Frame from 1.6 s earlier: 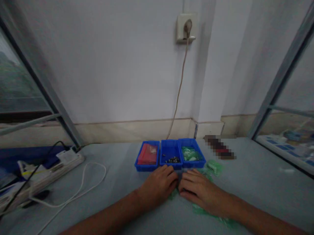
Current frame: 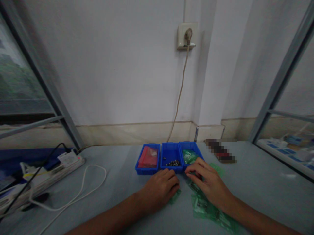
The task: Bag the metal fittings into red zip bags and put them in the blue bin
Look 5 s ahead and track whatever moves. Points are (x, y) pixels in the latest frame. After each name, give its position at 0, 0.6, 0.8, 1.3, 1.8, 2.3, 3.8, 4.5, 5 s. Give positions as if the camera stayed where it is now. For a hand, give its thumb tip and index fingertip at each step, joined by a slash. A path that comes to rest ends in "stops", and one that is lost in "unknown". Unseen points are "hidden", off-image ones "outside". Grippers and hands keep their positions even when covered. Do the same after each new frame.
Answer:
small green zip bag of fittings: (175, 196) (175, 196) (175, 196) (175, 196) (182, 194) (181, 187) (178, 176) (183, 180) (182, 173)
left hand: (178, 188)/(177, 188) (178, 188)/(177, 188) (178, 188)/(177, 187) (179, 189)/(177, 189) (184, 204)/(185, 194) (181, 192)/(181, 193) (178, 178)/(176, 182) (174, 183)/(184, 174) (181, 178)/(179, 184)
right hand: (188, 172)/(185, 174) (190, 161)/(186, 165) (187, 167)/(185, 163) (189, 168)/(186, 171) (187, 176)/(177, 167) (186, 177)/(181, 174) (184, 176)/(182, 176) (186, 171)/(185, 175) (184, 176)/(186, 180)

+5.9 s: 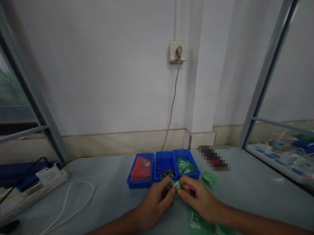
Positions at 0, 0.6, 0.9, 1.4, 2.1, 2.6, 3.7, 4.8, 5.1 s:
small green zip bag of fittings: (176, 185) (177, 185) (177, 187) (175, 188) (176, 185) (175, 184) (179, 186) (174, 177) (171, 178)
left hand: (179, 188)/(174, 196) (179, 189)/(176, 195) (180, 189)/(176, 195) (178, 190)/(174, 196) (177, 188)/(175, 194) (176, 187)/(173, 193) (172, 195)/(178, 182) (170, 182)/(173, 172) (171, 181)/(167, 191)
right hand: (176, 190)/(186, 195) (177, 189)/(187, 195) (176, 191)/(186, 198) (175, 193)/(182, 198) (179, 187)/(180, 190) (181, 186)/(177, 187) (181, 180)/(181, 178) (178, 174)/(175, 174) (176, 176)/(176, 179)

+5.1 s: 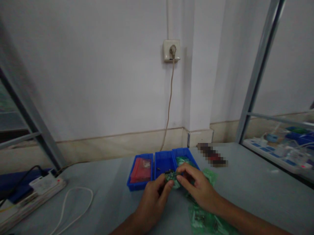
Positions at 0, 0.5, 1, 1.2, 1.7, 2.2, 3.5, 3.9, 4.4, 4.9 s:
small green zip bag of fittings: (172, 178) (173, 182) (175, 181) (176, 178) (177, 181) (174, 183) (175, 193) (174, 185) (174, 185) (175, 187)
left hand: (172, 181)/(169, 192) (171, 181)/(172, 188) (170, 181)/(170, 195) (171, 181)/(173, 184) (169, 192)/(175, 180) (173, 187)/(174, 186) (177, 203)/(181, 193) (172, 189)/(170, 176) (173, 187)/(173, 191) (173, 189)/(175, 194)
right hand: (177, 177)/(177, 179) (180, 180)/(174, 181) (179, 180)/(176, 182) (178, 180)/(177, 181) (177, 181)/(177, 177) (179, 183)/(176, 181) (181, 185)/(179, 186) (181, 182)/(179, 186) (178, 188)/(178, 190) (178, 190)/(178, 193)

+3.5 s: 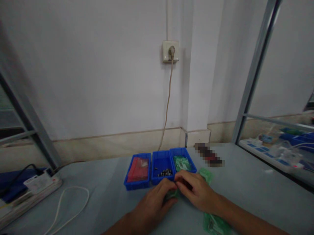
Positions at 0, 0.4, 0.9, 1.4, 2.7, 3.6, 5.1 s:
small green zip bag of fittings: (172, 192) (170, 184) (170, 183) (172, 186) (169, 185) (170, 185) (173, 189)
left hand: (173, 201)/(177, 192) (169, 188)/(167, 175) (169, 186)/(170, 189) (170, 188)/(171, 193) (166, 188)/(170, 191) (164, 190)/(169, 175) (166, 189)/(170, 189)
right hand: (178, 183)/(176, 185) (177, 180)/(175, 184) (175, 186)/(175, 189) (174, 188)/(174, 191) (178, 187)/(175, 189) (176, 192)/(173, 188) (177, 185)/(174, 184)

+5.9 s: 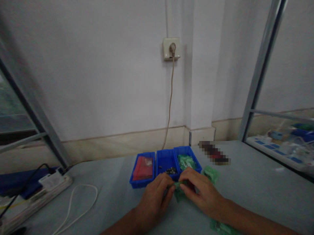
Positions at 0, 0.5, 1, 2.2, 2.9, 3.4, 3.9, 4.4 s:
small green zip bag of fittings: (177, 186) (177, 185) (175, 181) (179, 182) (176, 185) (184, 164) (185, 162) (184, 159)
left hand: (173, 188)/(176, 189) (173, 187)/(173, 191) (169, 186)/(176, 178) (167, 186)/(175, 178) (169, 182)/(171, 174) (177, 196)/(179, 176) (181, 208)/(187, 194) (180, 208)/(186, 197)
right hand: (182, 187)/(180, 187) (182, 184)/(180, 183) (182, 184)/(177, 179) (182, 178)/(187, 187) (184, 183)/(178, 183) (190, 165)/(187, 161) (190, 159)/(188, 158) (183, 169)/(181, 157)

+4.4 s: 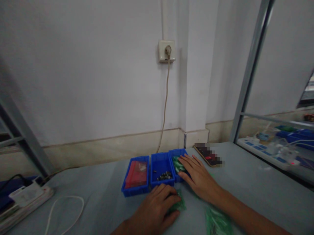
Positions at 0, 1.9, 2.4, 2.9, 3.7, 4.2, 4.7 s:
small green zip bag of fittings: (178, 202) (174, 215) (176, 214) (177, 196) (170, 185) stops
small green zip bag of fittings: (215, 222) (171, 226) (170, 221) (170, 217) (167, 218) stops
left hand: (176, 215)/(182, 203) (168, 225)/(172, 205) (167, 222)/(173, 205) (175, 206)/(172, 197) (163, 185)/(168, 178) (168, 189)/(171, 184) (161, 185)/(169, 178)
right hand: (179, 173)/(177, 160) (183, 212)/(177, 208) (177, 206)/(176, 206) (174, 182)/(168, 180) (179, 182)/(172, 179) (176, 182)/(174, 183) (180, 180)/(173, 180)

